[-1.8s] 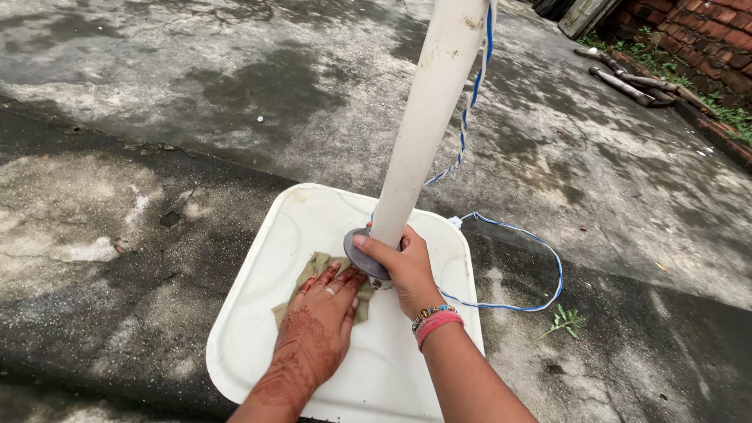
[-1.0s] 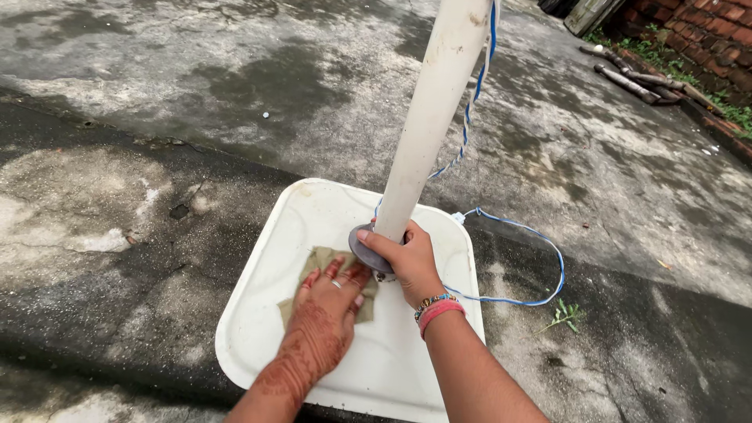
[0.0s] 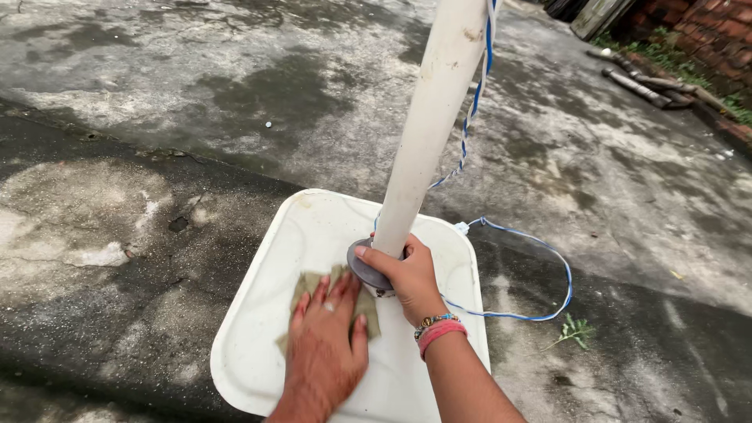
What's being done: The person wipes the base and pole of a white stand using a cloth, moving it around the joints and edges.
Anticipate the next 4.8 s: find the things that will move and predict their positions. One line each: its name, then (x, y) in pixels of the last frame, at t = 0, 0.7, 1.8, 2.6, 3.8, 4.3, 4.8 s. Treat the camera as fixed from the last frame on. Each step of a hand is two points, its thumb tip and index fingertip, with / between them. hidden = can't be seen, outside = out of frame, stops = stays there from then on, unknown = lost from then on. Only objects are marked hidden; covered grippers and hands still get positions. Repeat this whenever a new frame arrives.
olive green cloth: (330, 305) (318, 265) (322, 234) (335, 299) (303, 289) (306, 305) (311, 305)
left hand: (359, 322)/(353, 276) (345, 276)/(349, 246) (363, 264)/(370, 233) (360, 310)/(355, 274) (332, 305)/(329, 261) (342, 287)/(340, 266) (349, 291)/(348, 276)

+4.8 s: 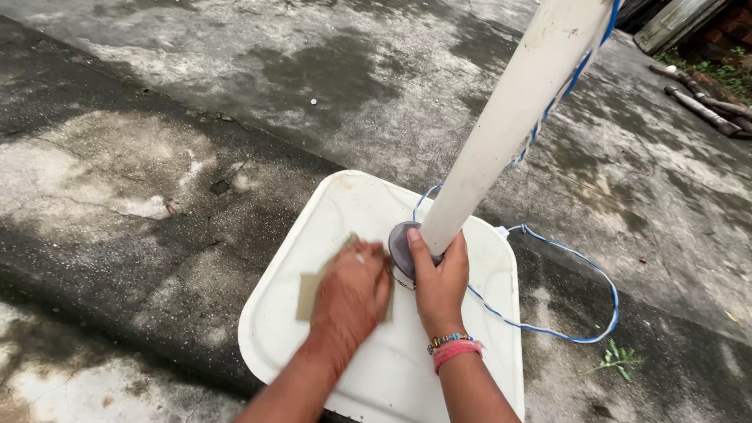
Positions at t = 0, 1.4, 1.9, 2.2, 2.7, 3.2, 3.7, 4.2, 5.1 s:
olive green cloth: (344, 282) (376, 263) (377, 267) (366, 224) (371, 231) (373, 220) (369, 220) (381, 263) (415, 233)
gray plastic pole collar: (414, 249) (413, 250) (412, 250) (413, 249) (414, 248) (413, 251) (412, 250) (448, 197) (487, 152)
left hand: (385, 273)/(385, 258) (391, 273)/(386, 266) (392, 282)/(387, 279) (382, 235)/(381, 232) (386, 241)/(382, 239) (388, 234)/(386, 228) (385, 249)/(392, 236) (377, 264)/(396, 251) (441, 254)/(426, 231)
right hand: (413, 232)/(428, 224) (414, 231)/(427, 225) (412, 232)/(427, 224) (413, 233)/(430, 222) (415, 231)/(430, 224) (415, 230)/(426, 227) (407, 236)/(424, 230) (443, 179)/(452, 173) (540, 176)/(537, 106)

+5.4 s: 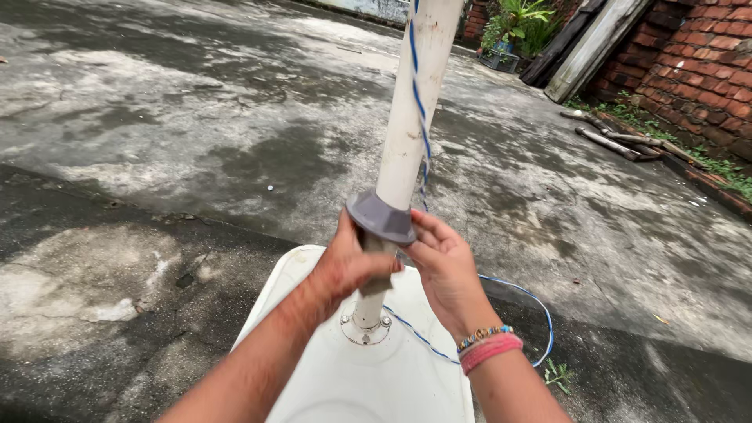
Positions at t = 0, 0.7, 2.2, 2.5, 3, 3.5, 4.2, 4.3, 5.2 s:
olive green cloth: (377, 268) (367, 259) (412, 307) (410, 317) (407, 324) (413, 308) (409, 300) (408, 305) (408, 341)
gray plastic pole collar: (382, 217) (399, 207) (397, 229) (391, 230) (387, 238) (388, 236) (383, 235) (381, 236) (388, 244)
left hand: (403, 267)/(368, 208) (418, 208)/(389, 196) (416, 213)/(393, 209) (409, 211)/(387, 208) (404, 223)/(382, 222) (410, 220)/(384, 216) (404, 220)/(378, 213) (402, 220)/(376, 213) (410, 231)/(382, 222)
right hand: (406, 242)/(407, 211) (409, 244)/(400, 230) (392, 321)/(394, 319) (402, 345)/(391, 304) (403, 354)/(382, 310) (397, 327)/(378, 293) (397, 320)/(377, 292) (396, 325)/(376, 299) (402, 355)/(388, 316)

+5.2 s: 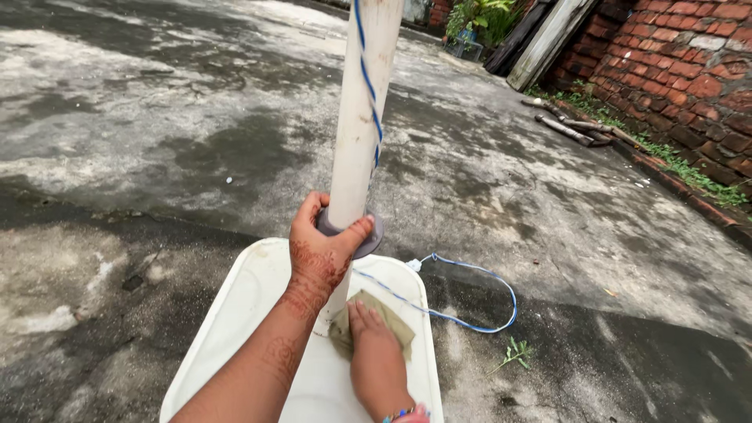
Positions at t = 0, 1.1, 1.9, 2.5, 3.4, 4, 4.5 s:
olive green cloth: (374, 323) (366, 352) (365, 347) (348, 358) (372, 346) (359, 357) (351, 369)
right hand: (367, 337)/(354, 301) (353, 324)/(353, 308) (355, 319)/(353, 315) (347, 322)/(345, 322) (375, 314)/(371, 313) (363, 322)/(361, 327) (358, 330)/(354, 331)

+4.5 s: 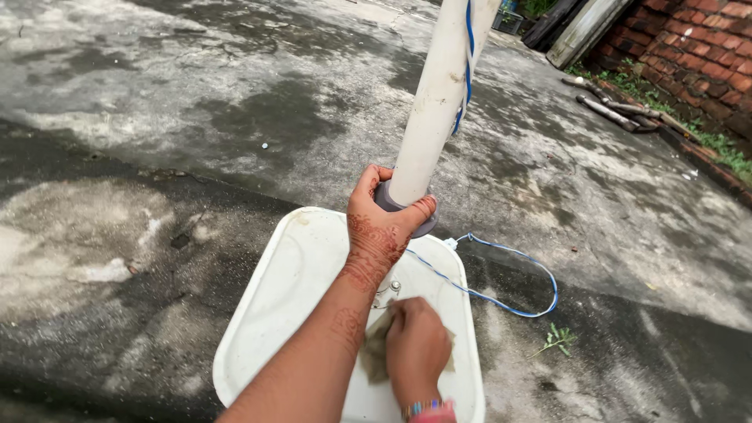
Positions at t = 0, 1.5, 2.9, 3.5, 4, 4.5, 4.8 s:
olive green cloth: (392, 344) (405, 303) (404, 310) (405, 320) (423, 324) (421, 332) (422, 310)
right hand: (401, 307)/(397, 307) (336, 286)/(343, 281) (411, 286)/(404, 279) (412, 293)/(408, 289) (403, 310)/(407, 294) (402, 319)/(396, 307) (402, 294)/(397, 290)

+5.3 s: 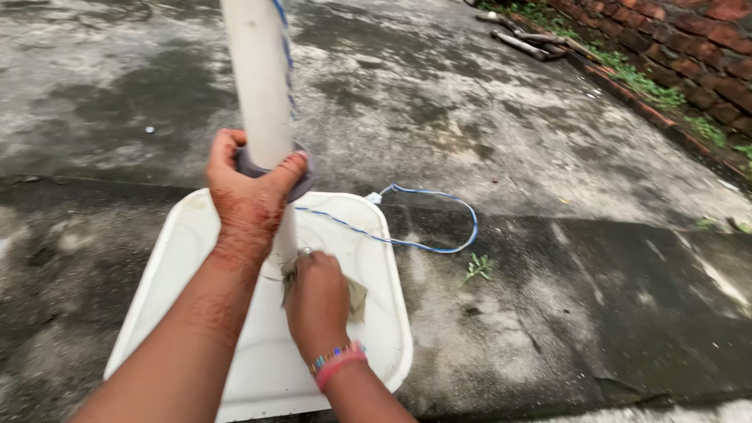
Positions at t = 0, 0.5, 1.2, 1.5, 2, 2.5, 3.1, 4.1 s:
olive green cloth: (324, 289) (315, 294) (319, 286) (321, 290) (323, 283) (324, 276) (322, 268) (309, 269)
right hand: (301, 280)/(293, 273) (301, 279)/(293, 275) (299, 269)/(294, 266) (297, 274)/(297, 274) (301, 269)/(298, 271) (310, 263)/(304, 260) (314, 252)/(307, 252) (308, 263)/(304, 256)

